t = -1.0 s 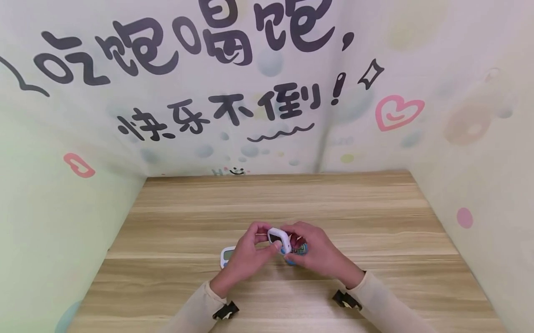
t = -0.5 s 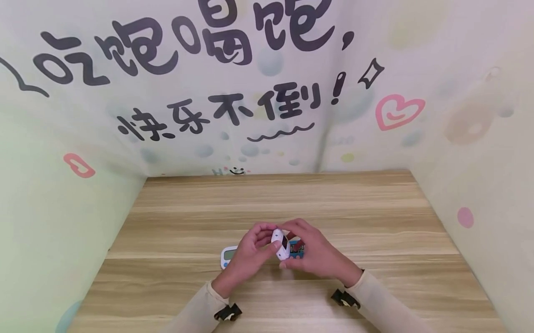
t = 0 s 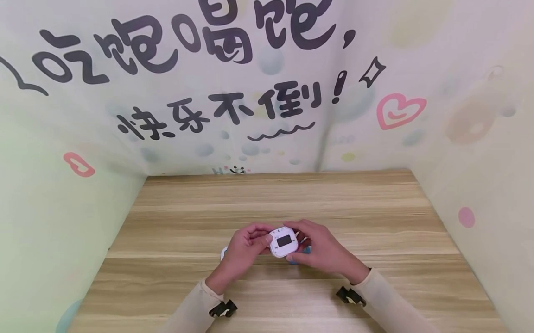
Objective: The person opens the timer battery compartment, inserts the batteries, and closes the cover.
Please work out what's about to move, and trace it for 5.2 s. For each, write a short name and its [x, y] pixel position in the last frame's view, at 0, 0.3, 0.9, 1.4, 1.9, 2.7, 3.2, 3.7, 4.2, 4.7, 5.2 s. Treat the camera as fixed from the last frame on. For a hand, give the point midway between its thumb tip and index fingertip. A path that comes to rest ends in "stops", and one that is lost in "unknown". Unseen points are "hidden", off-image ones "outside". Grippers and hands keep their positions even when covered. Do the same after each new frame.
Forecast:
white digital timer with blue buttons: [284, 241] [283, 243] [278, 248] [278, 245] [282, 247] [277, 246] [268, 246] stops
white battery cover: [286, 251] [283, 252] [287, 246] [286, 243] [290, 247] [299, 244] [311, 265] [317, 281] stops
left hand: [273, 233] [270, 237] [278, 247] [277, 239] [281, 241] [275, 240] [267, 241] stops
right hand: [283, 241] [285, 243] [285, 241] [281, 241] [281, 244] [290, 241] [306, 259] [313, 274] [317, 258] [321, 251] [323, 251]

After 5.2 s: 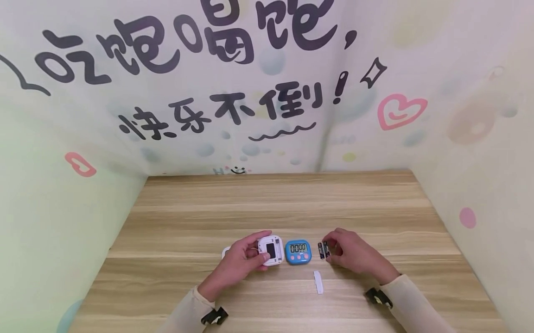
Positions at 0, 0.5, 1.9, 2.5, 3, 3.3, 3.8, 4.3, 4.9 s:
white digital timer with blue buttons: [270, 250] [273, 249] [279, 249] [280, 249] [281, 252] [282, 252] [274, 248] [270, 248] [269, 249]
black AAA battery: [321, 250] [320, 245] [287, 249] [288, 248] [289, 250] [290, 251] [281, 247] [278, 247] [277, 248]
left hand: [269, 244] [272, 243] [278, 241] [279, 243] [280, 245] [281, 246] [272, 242] [269, 242] [268, 242]
right hand: [324, 251] [319, 243] [286, 251] [282, 247] [284, 251] [285, 250] [301, 253] [313, 272] [314, 282]

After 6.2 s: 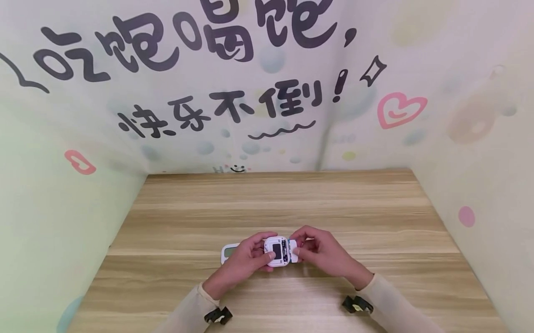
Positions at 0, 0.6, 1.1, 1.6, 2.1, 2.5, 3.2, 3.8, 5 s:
white digital timer with blue buttons: [277, 251] [281, 253] [278, 245] [278, 238] [276, 243] [269, 246] [265, 252] [264, 252] hidden
left hand: [276, 244] [281, 247] [277, 238] [273, 232] [270, 239] [264, 246] [259, 253] [250, 249] [230, 256]
right hand: [290, 246] [287, 248] [282, 244] [279, 243] [276, 247] [269, 250] [264, 254] [256, 248] [238, 253]

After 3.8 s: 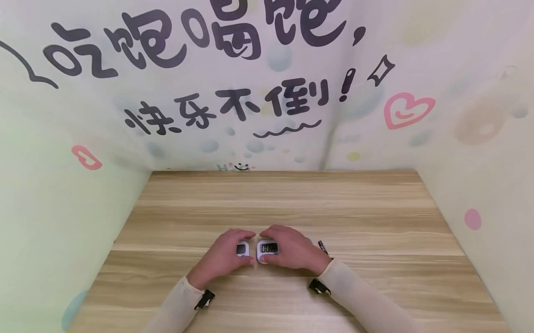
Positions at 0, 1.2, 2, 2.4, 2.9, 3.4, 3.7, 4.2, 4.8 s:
white digital timer with blue buttons: [241, 250] [234, 254] [244, 252] [264, 249] [284, 241] [288, 238] [290, 237] [293, 243] [290, 238]
left hand: [254, 247] [234, 253] [244, 246] [259, 239] [273, 236] stops
right hand: [259, 246] [242, 251] [252, 242] [268, 237] [284, 234] stops

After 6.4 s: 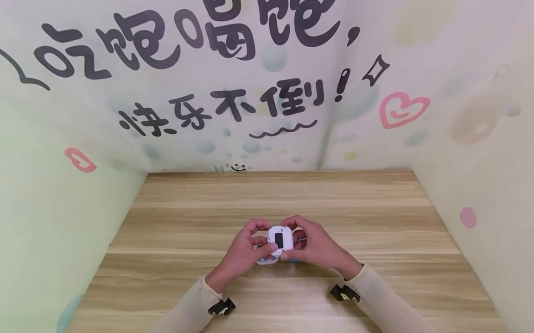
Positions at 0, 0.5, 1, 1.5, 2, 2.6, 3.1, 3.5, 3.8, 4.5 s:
white battery cover: [289, 238] [287, 240] [290, 245] [292, 243] [294, 241] [299, 248] [307, 280] [311, 285] stops
right hand: [279, 241] [279, 234] [281, 236] [282, 236] [286, 235] [295, 243] [303, 276] [306, 280] [307, 280] [315, 248]

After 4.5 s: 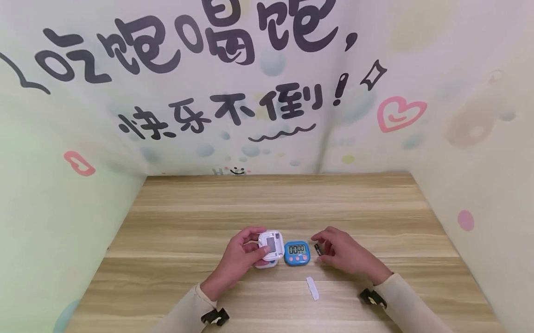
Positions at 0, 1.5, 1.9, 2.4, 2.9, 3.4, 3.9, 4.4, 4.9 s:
black AAA battery: [318, 250] [308, 242] [296, 243] [286, 249] stops
right hand: [314, 250] [306, 242] [293, 245] [283, 252] [282, 251] [284, 246] stops

